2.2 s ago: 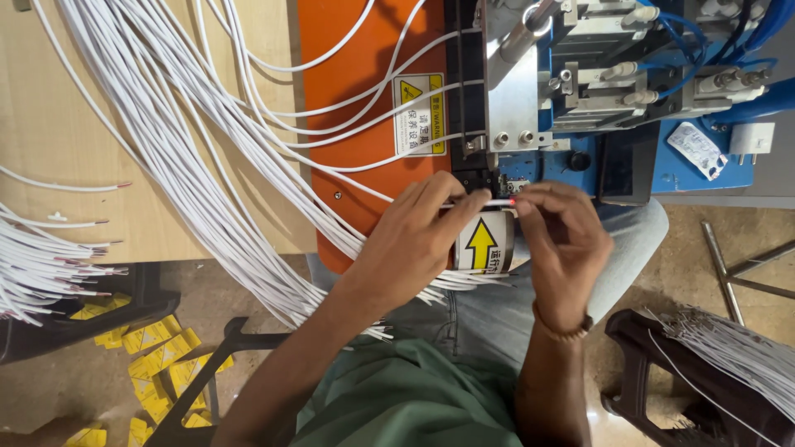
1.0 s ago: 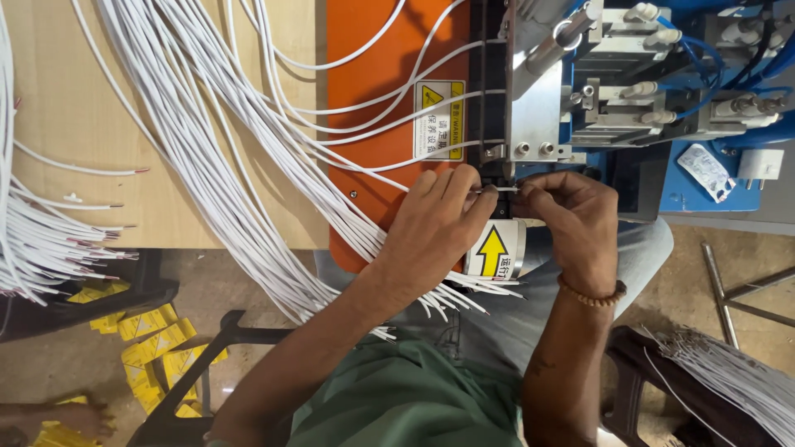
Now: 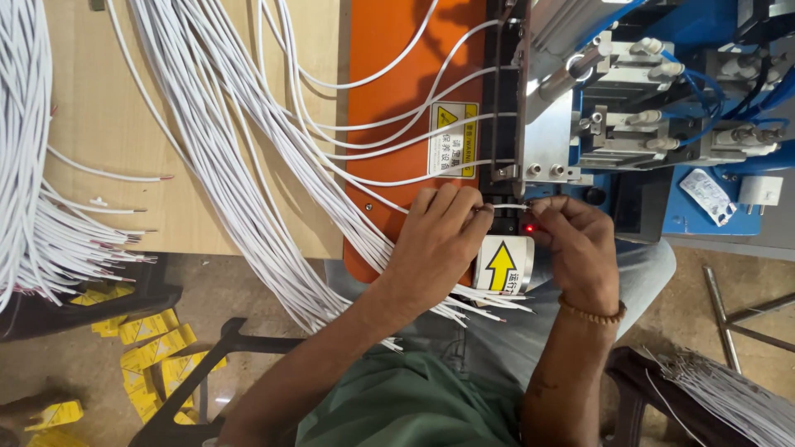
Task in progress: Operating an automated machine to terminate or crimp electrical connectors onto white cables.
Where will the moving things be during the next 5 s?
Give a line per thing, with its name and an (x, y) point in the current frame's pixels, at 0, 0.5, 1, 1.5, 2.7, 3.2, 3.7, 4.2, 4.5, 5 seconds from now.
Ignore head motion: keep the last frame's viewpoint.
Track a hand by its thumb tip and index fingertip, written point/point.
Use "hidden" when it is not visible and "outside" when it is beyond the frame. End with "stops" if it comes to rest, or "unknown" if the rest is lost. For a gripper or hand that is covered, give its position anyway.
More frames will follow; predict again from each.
white cable: (379, 196) (380, 196) (387, 165) stops
left hand: (477, 230)/(485, 209) (463, 214)/(476, 189) (480, 263)/(481, 238) (454, 297)/(463, 286) (496, 292)/(514, 269) (514, 321)/(527, 286) (507, 305)/(522, 288) (505, 312)/(518, 295) stops
right hand: (543, 203)/(535, 208) (624, 214)/(623, 209) (663, 234)/(674, 223) (493, 303)/(494, 280) (582, 299)/(586, 281) (552, 297)/(601, 287) (551, 299)/(588, 296) (545, 309)/(564, 293) (549, 307)/(585, 294) (545, 308)/(567, 285)

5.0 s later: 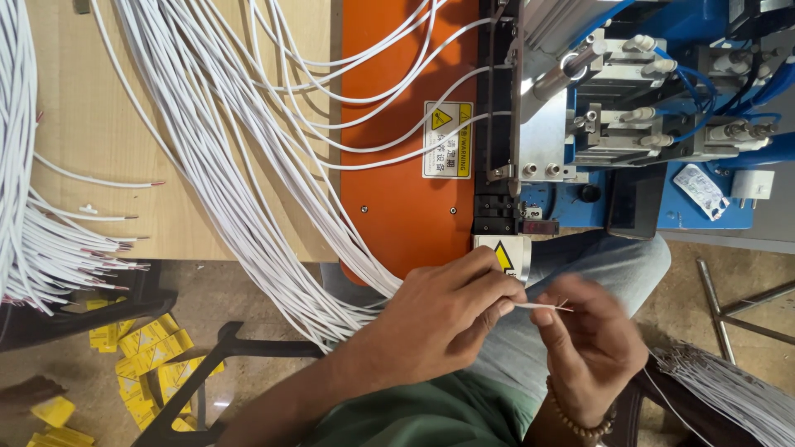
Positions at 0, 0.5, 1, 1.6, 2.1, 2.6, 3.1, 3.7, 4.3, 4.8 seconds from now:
white cable: (368, 252) (367, 257) (371, 259) (367, 260) (368, 259) (365, 256) (364, 255) (361, 260) (359, 246) (370, 233)
left hand: (504, 314)/(513, 298) (502, 298)/(507, 284) (482, 249)/(504, 218) (471, 233)/(485, 209) (472, 226)/(480, 207) (465, 229)/(481, 205) (464, 228)/(479, 208) (467, 234)/(482, 205) (450, 232)/(476, 192) (472, 246)/(496, 216)
right hand: (540, 307)/(562, 284) (544, 300)/(558, 296) (543, 220)/(544, 212) (534, 212)/(532, 203) (535, 208)/(531, 200) (540, 215)/(537, 209) (534, 219)/(534, 210) (536, 214)/(531, 207) (532, 226)/(534, 223) (477, 310)/(479, 295)

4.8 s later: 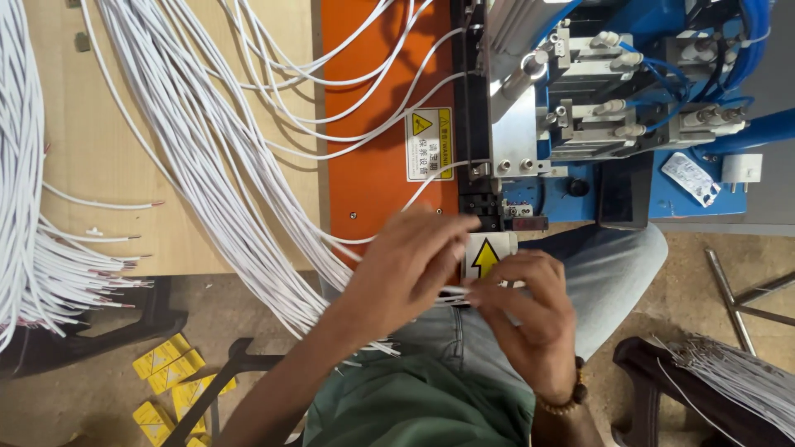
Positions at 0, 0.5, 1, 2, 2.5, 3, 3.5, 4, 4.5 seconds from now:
white cable: (352, 255) (358, 253) (354, 268) (352, 272) (347, 258) (350, 260) (348, 269) (347, 251) (346, 251)
left hand: (451, 245)/(470, 215) (478, 292)/(485, 273) (485, 285)/(495, 268) (470, 280)/(480, 264) (447, 252)/(472, 214) (444, 297)/(468, 282) (452, 298)/(472, 277) (457, 255)/(484, 223) (458, 231)/(473, 211)
right hand: (465, 308)/(464, 292) (529, 275)/(555, 253) (513, 279)/(538, 266) (521, 283)/(525, 264) (523, 223)/(523, 215) (520, 323)/(516, 309) (530, 290)/(522, 282) (524, 220)/(524, 211) (522, 207)/(515, 207)

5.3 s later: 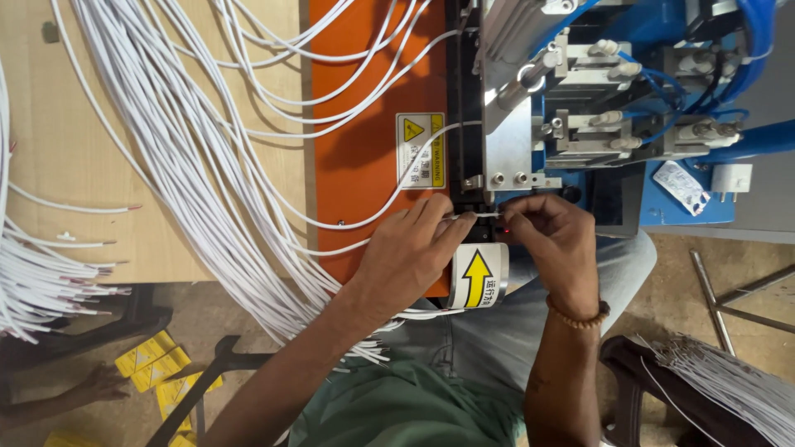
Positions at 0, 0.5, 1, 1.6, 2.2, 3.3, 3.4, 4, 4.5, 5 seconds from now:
white cable: (338, 251) (342, 255) (348, 259) (353, 232) stops
white cable: hidden hidden (338, 283) (345, 273) (338, 273) (343, 273) (344, 271) (340, 243) stops
left hand: (451, 233)/(467, 212) (457, 233)/(470, 211) (449, 227)/(458, 210) (485, 271)/(479, 240) (475, 276)/(479, 263) (475, 281)/(479, 265) (475, 274)/(477, 261) (454, 237)/(476, 211) (458, 229)/(471, 208) (457, 230)/(473, 212)
right hand: (512, 216)/(508, 210) (518, 211)/(509, 212) (438, 333)/(438, 317) (515, 275)/(533, 253) (505, 273)/(527, 256) (502, 280)/(512, 281) (506, 281)/(516, 269) (516, 213)/(514, 206) stops

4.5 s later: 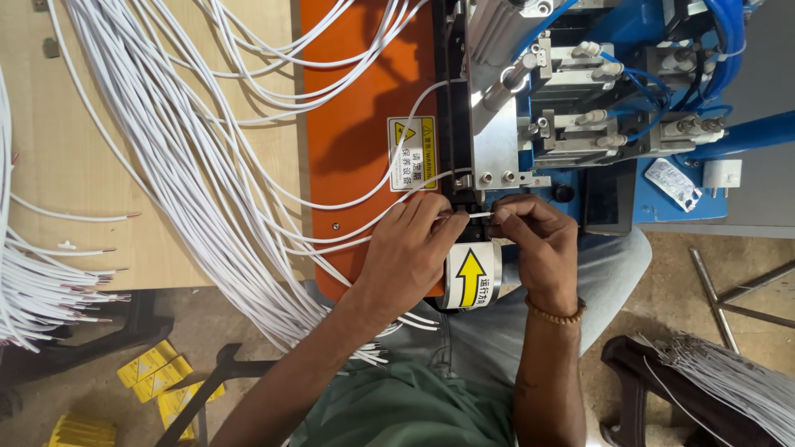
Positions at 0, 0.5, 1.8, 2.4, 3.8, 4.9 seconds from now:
white cable: (330, 250) (331, 249) (333, 246) (331, 238) (335, 233) (335, 233)
white cable: hidden hidden (335, 270) (337, 252) (354, 257) (358, 258)
left hand: (448, 233)/(460, 211) (448, 234)/(462, 215) (456, 233)/(443, 222) (458, 225)/(440, 217) (469, 298)/(480, 284) (466, 295)/(459, 284)
right hand: (504, 213)/(500, 210) (507, 217)/(503, 210) (433, 327)/(429, 314) (488, 283)/(501, 257) (499, 286)/(528, 263) (493, 293)/(518, 276)

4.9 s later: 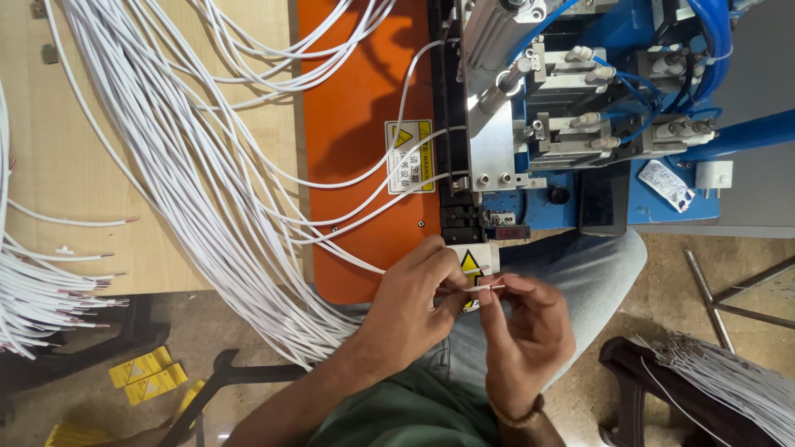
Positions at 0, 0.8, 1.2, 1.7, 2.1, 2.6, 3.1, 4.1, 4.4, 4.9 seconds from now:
white cable: (353, 260) (348, 265) (349, 262) (343, 252) (337, 252) (339, 244) (338, 246) (337, 229) (353, 234) (353, 234)
white cable: hidden hidden hidden (350, 258) (345, 256) (351, 246) (351, 250) (342, 230) (372, 235) (377, 239)
left hand: (461, 295)/(454, 284) (466, 295)/(453, 284) (462, 297)/(458, 277) (439, 248)/(450, 227) (435, 253)/(447, 227) (431, 239)/(443, 223) (437, 241)/(445, 224) (448, 276)/(434, 200) (440, 281)/(457, 259) (452, 283)/(469, 265)
right hand: (488, 293)/(512, 275) (494, 296)/(502, 274) (510, 268)/(505, 258) (496, 217)/(496, 211) (499, 217)/(493, 214) (499, 218)/(491, 215) (496, 217)/(492, 208) (473, 279)/(473, 265) (479, 285)/(498, 264) (484, 283)/(501, 265)

